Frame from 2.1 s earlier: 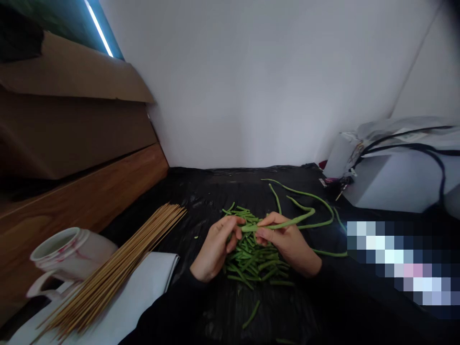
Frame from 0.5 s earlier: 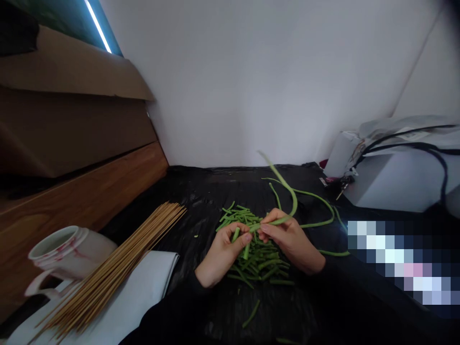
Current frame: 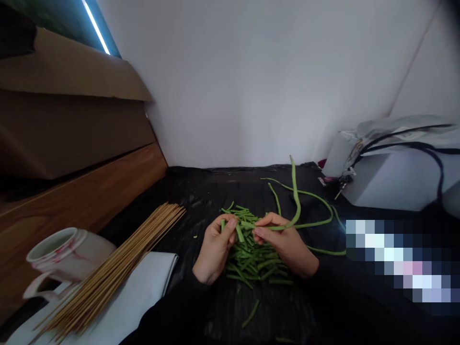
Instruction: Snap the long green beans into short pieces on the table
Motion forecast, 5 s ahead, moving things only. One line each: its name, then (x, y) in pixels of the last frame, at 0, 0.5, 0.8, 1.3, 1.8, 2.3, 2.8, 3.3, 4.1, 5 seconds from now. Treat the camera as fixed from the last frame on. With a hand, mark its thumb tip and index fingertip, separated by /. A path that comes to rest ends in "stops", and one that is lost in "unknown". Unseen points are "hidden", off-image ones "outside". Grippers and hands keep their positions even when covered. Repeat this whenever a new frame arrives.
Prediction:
long green bean: (298, 209) (302, 207) (304, 205) (322, 213) (305, 240) (304, 254) (323, 245) (311, 206) (267, 214) (276, 204)
handful of short green bean pieces: (230, 229) hidden hidden hidden hidden hidden hidden (246, 257) (242, 249) (230, 231)
left hand: (237, 218)/(237, 222) (242, 223)/(243, 232) (245, 225)/(242, 232) (244, 224)/(243, 237) (246, 228)/(243, 233) (240, 228)/(236, 231) (246, 237)/(241, 239) (267, 266)/(266, 266) (265, 256)/(261, 258) (244, 225)/(243, 232)
right hand: (255, 230)/(257, 228) (257, 229)/(259, 226) (255, 231)/(258, 228) (256, 231)/(258, 226) (259, 226)/(258, 226) (259, 223)/(256, 222) (258, 226)/(258, 235) (265, 217)/(267, 233) (253, 238)/(259, 242) (257, 235)/(261, 233)

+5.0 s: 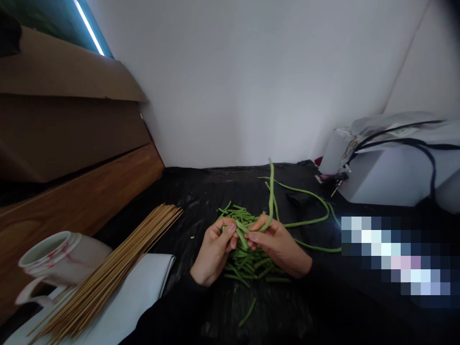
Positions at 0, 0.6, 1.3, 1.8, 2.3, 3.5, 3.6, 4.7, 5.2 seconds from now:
long green bean: (271, 203) (281, 203) (288, 200) (284, 211) (286, 210) (286, 226) (286, 226) (281, 227) (291, 216)
handful of short green bean pieces: (225, 231) (210, 231) (224, 238) (218, 232) (226, 238) (224, 229) (224, 228) (229, 238) (243, 267)
left hand: (239, 224)/(238, 231) (214, 210)/(217, 214) (246, 237)/(245, 239) (235, 225)/(233, 231) (248, 236)/(249, 241) (227, 216)/(228, 215) (222, 214)/(223, 214) (246, 238)/(244, 244) (268, 291)/(267, 288)
right hand: (251, 234)/(257, 232) (257, 227)/(260, 225) (259, 223)/(258, 220) (250, 236)/(244, 232) (255, 224)/(257, 231) (253, 228)/(256, 231) (253, 227)/(256, 231) (253, 232)/(253, 241) (263, 224)/(268, 235)

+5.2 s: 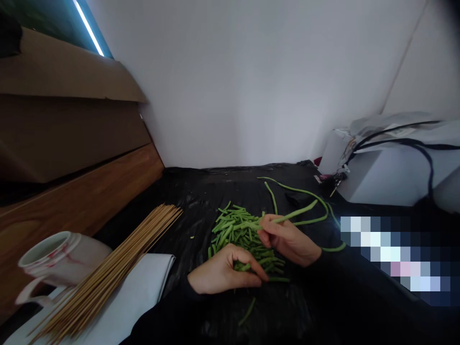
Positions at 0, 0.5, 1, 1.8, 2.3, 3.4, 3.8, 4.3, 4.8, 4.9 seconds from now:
long green bean: (289, 216) (278, 222) (261, 226) (271, 228) (270, 224) (255, 228) (263, 219) (264, 224) (261, 228) (262, 228)
handful of short green bean pieces: (242, 266) (228, 259) (234, 244) (228, 234) (212, 232) (234, 251) (223, 239) (241, 264) (227, 250) (225, 250)
left hand: (267, 290)/(266, 287) (252, 246)/(247, 255) (252, 243)/(245, 255) (244, 231)/(242, 242) (215, 212)/(218, 215) (249, 253)/(248, 259) (243, 244)/(242, 250) (265, 285)/(255, 282) (252, 254)/(250, 253) (248, 245)/(250, 249)
right hand: (262, 223)/(267, 235) (250, 244)/(257, 247) (254, 231)/(256, 232) (253, 231)/(258, 233) (254, 228)/(257, 228) (256, 226)/(249, 219) (262, 217)/(257, 211) (264, 216)/(262, 220) (261, 220)/(261, 223) (261, 221)/(261, 224)

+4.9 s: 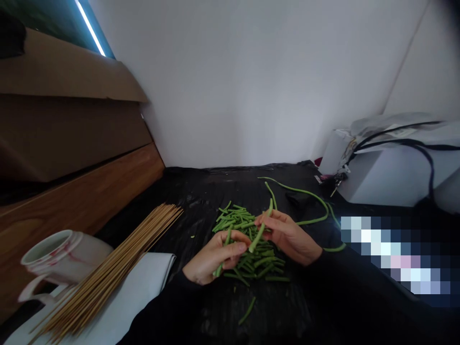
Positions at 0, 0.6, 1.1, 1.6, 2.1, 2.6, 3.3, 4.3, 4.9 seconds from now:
long green bean: (262, 228) (257, 235) (248, 228) (249, 226) (245, 229) (246, 236) (243, 244) (246, 236) (261, 220)
handful of short green bean pieces: (225, 249) (233, 245) (219, 240) (211, 240) (217, 238) (227, 240) (223, 243) (227, 239) (211, 233)
left hand: (248, 244)/(250, 248) (258, 249)/(250, 254) (236, 225)/(237, 228) (220, 215)/(223, 222) (235, 223)/(230, 236) (246, 236)/(242, 247) (245, 233)/(243, 248) (247, 237)/(246, 243) (216, 211)/(217, 216)
right hand: (261, 221)/(261, 223) (257, 224)/(260, 227) (251, 232)/(252, 234) (254, 230)/(253, 231) (251, 234)/(251, 233) (249, 235)/(247, 236) (251, 243)/(250, 242) (250, 237)/(248, 240) (259, 222)/(258, 223)

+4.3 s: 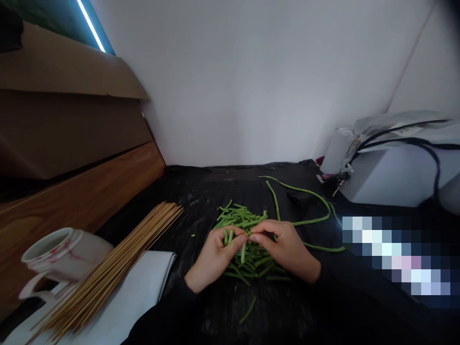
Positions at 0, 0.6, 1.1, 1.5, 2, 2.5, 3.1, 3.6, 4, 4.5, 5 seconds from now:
long green bean: (247, 236) (263, 219) (262, 212) (261, 215) (262, 216) (262, 219) (269, 216) hidden hidden hidden hidden
handful of short green bean pieces: (229, 238) (212, 232) (242, 210) hidden hidden hidden hidden hidden hidden hidden hidden
left hand: (249, 236)/(248, 242) (218, 209)/(219, 215) (255, 212)/(250, 210) (254, 212)/(257, 205) (258, 219)/(259, 220) (259, 221)/(260, 222) (264, 229)/(265, 230) (254, 228)/(255, 232) (252, 226)/(253, 228) (250, 223)/(250, 226) (248, 222)/(249, 225)
right hand: (251, 237)/(250, 239) (261, 221)/(260, 222) (265, 215)/(263, 215) (263, 218)/(260, 217) (263, 220)/(262, 223) (263, 220)/(263, 223) (273, 210)/(272, 210) (277, 229)/(276, 227) (285, 250)/(283, 249) (280, 241)/(277, 246) (261, 244)/(258, 251)

